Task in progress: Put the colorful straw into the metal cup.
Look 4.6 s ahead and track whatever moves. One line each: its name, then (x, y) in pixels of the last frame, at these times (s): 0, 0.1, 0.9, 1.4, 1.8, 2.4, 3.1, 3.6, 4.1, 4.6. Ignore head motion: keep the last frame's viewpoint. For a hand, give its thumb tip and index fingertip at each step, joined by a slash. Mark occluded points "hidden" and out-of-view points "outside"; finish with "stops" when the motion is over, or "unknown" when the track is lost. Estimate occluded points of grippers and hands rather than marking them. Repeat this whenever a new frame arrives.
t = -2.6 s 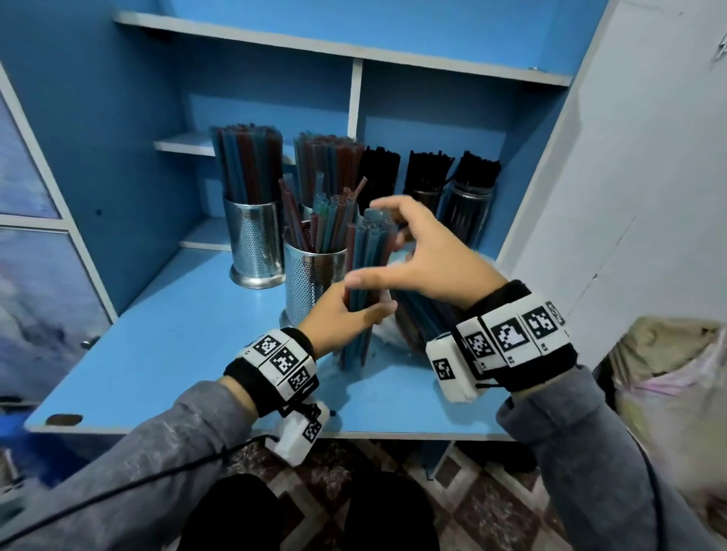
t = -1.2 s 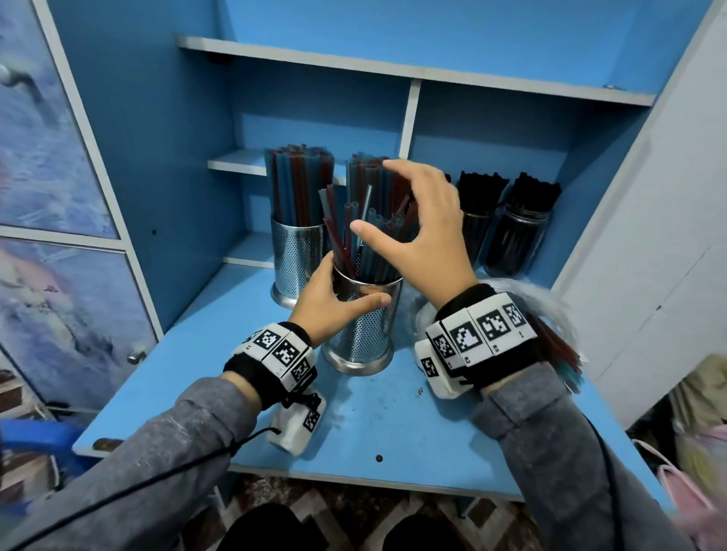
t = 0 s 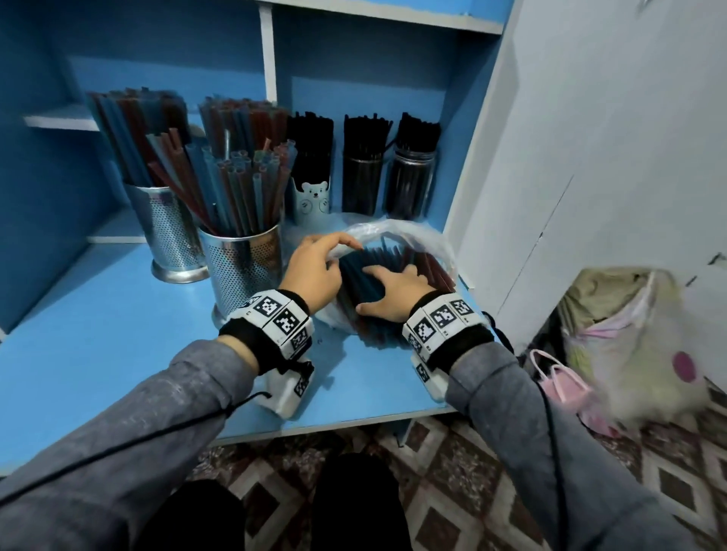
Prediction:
bundle of mostly blue straws: (366, 278) (365, 278) (383, 269) (400, 268) (441, 248) (367, 202) (298, 269) (272, 122) (237, 172) (219, 188)
left hand: (329, 264)/(360, 248) (322, 261)/(354, 247) (322, 258)/(354, 239) (391, 291)/(395, 234) (435, 265)/(448, 230) (399, 238)/(383, 231) (322, 311)/(328, 294) (271, 239)/(174, 178) (268, 252)/(235, 195) (269, 251)/(224, 198)
right hand: (356, 307)/(369, 268) (358, 307)/(364, 265) (388, 296)/(376, 280) (426, 293)/(400, 279) (436, 279)/(406, 245) (354, 118)/(361, 67) (262, 289)/(255, 245) (237, 100)/(243, 100) (187, 145)/(250, 144) (189, 147)/(185, 113)

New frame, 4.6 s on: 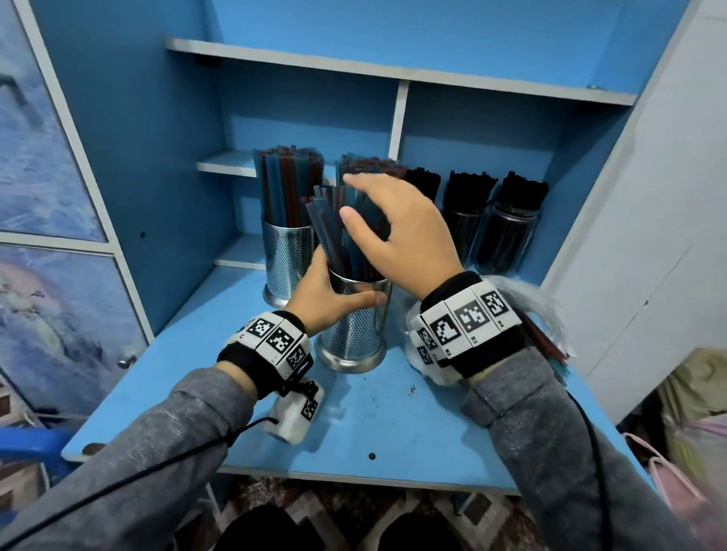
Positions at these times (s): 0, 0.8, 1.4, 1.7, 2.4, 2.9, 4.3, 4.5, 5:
clear plastic bag: (511, 316) (511, 316) (493, 329) (486, 329) (461, 330) stops
bundle of mostly red straws: hidden (458, 332) (452, 327) (462, 337) (520, 337) (555, 285) (446, 202) (449, 172) (377, 213)
left hand: (385, 297)/(347, 243) (451, 323)/(468, 300) (419, 321)/(454, 303) (413, 323)/(450, 304) (503, 364)/(512, 297) (561, 316)/(539, 316) (390, 288)/(314, 223) (387, 299)/(342, 239) (382, 302)/(343, 241)
right hand: (349, 206)/(347, 177) (443, 362)/(470, 330) (459, 366)/(431, 340) (464, 379)/(447, 346) (539, 371)/(498, 338) (598, 201)/(594, 184) (429, 175)/(440, 164) (437, 140)/(459, 126) (351, 179)/(383, 182)

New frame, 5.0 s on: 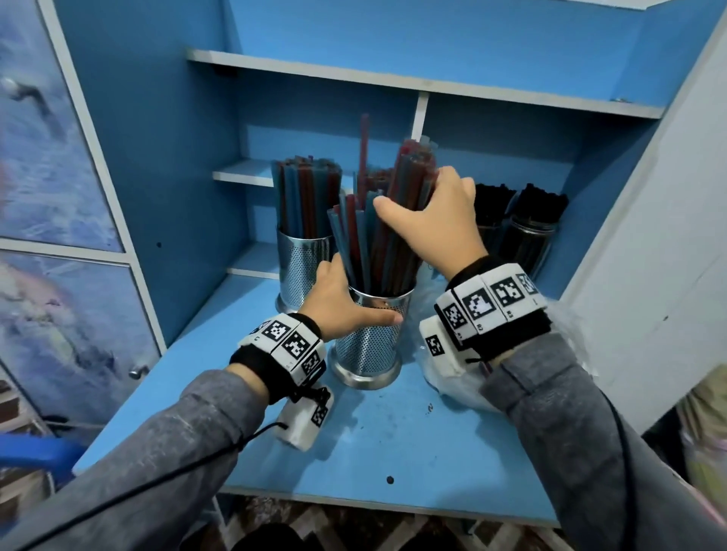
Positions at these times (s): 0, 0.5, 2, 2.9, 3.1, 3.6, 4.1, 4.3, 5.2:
clear plastic bag: (477, 352) (477, 352) (505, 352) (503, 350) (506, 353) (510, 353) (510, 356) (510, 358) (478, 366)
bundle of mostly red straws: (400, 227) (385, 254) hidden hidden hidden hidden hidden hidden hidden
bundle of blue and red straws: hidden hidden (508, 367) (501, 365) (502, 367) (501, 369) (504, 371) (514, 372) (602, 375)
left hand: (401, 318)/(360, 254) (400, 318)/(365, 259) (449, 333)/(486, 312) (445, 333)/(482, 308) (441, 335)/(481, 309) (439, 340)/(481, 313) (430, 345)/(477, 315) (430, 350)/(477, 316) (587, 385)/(591, 342)
right hand: (375, 193)/(406, 196) (342, 188)/(333, 182) (509, 373)/(534, 349) (500, 389)/(488, 364) (503, 388)/(497, 361) (485, 393)/(484, 363) (516, 412)/(483, 373) (519, 403)/(495, 375) (617, 404)/(568, 368)

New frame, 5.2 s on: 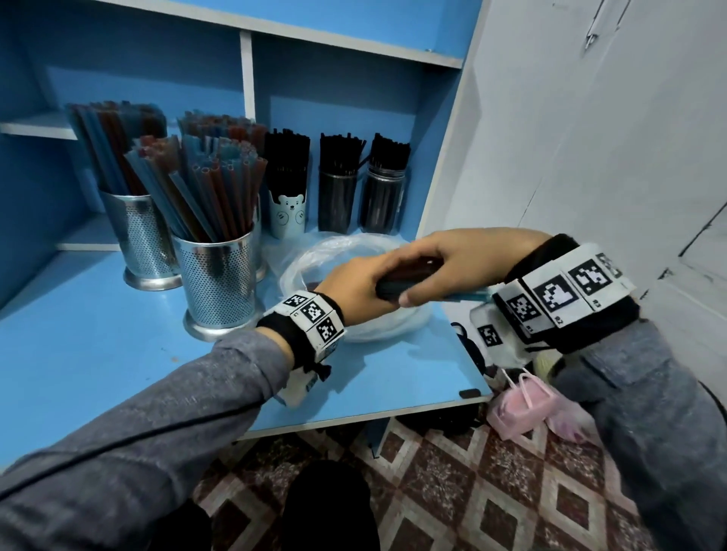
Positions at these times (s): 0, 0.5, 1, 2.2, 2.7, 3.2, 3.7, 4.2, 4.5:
bundle of blue and red straws: (407, 284) (389, 197) (272, 277) (227, 177) (228, 105) (210, 142) (183, 151) (190, 187) (208, 194)
left hand: (404, 297)/(409, 263) (409, 236)/(401, 211) (313, 278)/(303, 245) (242, 244)/(173, 198) (240, 253)/(201, 196) (238, 253)/(195, 193) (237, 254)/(199, 197) stops
right hand: (403, 301)/(373, 280) (391, 135)/(387, 104) (247, 193)/(233, 178) (176, 199)/(177, 184) (175, 110)/(178, 102) (162, 121)/(196, 118) (113, 52)/outside (151, 131)/(150, 108) (168, 148)/(173, 116)

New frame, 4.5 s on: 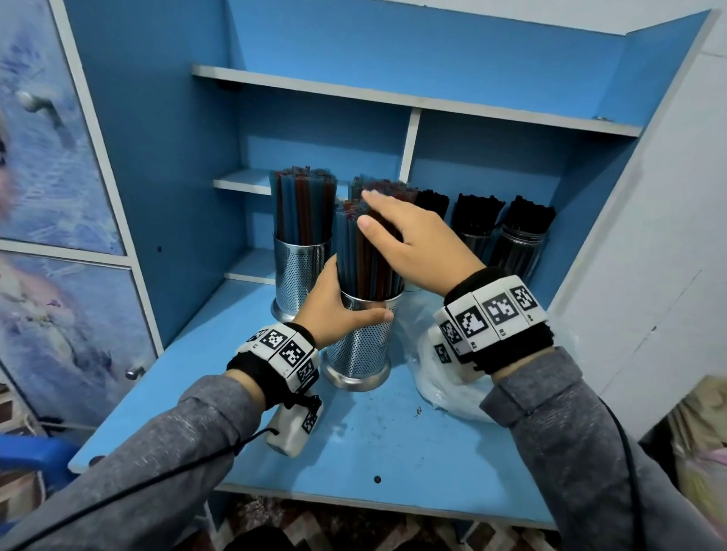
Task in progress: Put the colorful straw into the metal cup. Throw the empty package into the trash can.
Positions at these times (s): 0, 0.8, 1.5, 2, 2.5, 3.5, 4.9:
perforated metal cup: (359, 343) (244, 313) (240, 272) (247, 265) (232, 271) stops
perforated metal cup: hidden (349, 280) (349, 280) (349, 280) (363, 287) (393, 297) (393, 297)
clear plastic bag: (466, 366) (466, 366) (466, 366) (466, 366) (466, 366) (466, 366) (465, 290)
left hand: (395, 315)/(355, 256) (265, 278)/(218, 252) (251, 239)/(206, 220) (265, 248)/(229, 236) (320, 253)/(273, 234) (494, 328)/(513, 312) (402, 279)/(380, 235)
right hand: (363, 218)/(364, 187) (315, 252)/(329, 248) (286, 255)/(329, 240) (321, 247)/(336, 245) (352, 261)/(396, 251) (554, 313)/(576, 311) (515, 293)/(525, 277)

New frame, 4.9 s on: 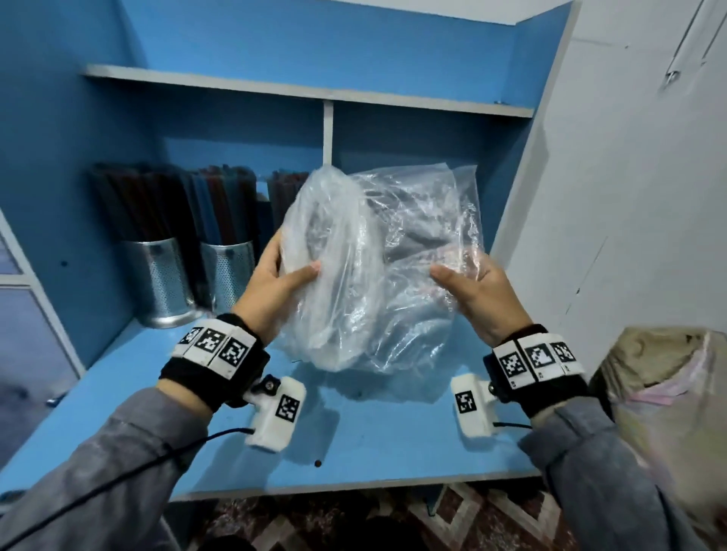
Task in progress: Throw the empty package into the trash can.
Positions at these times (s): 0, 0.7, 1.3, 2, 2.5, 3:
clear plastic bag: (381, 270) (495, 300) outside outside outside outside
left hand: (322, 267)/(301, 227) (505, 322)/(507, 264) outside outside outside outside
right hand: (429, 269)/(441, 254) (493, 304)/(542, 232) outside outside outside outside

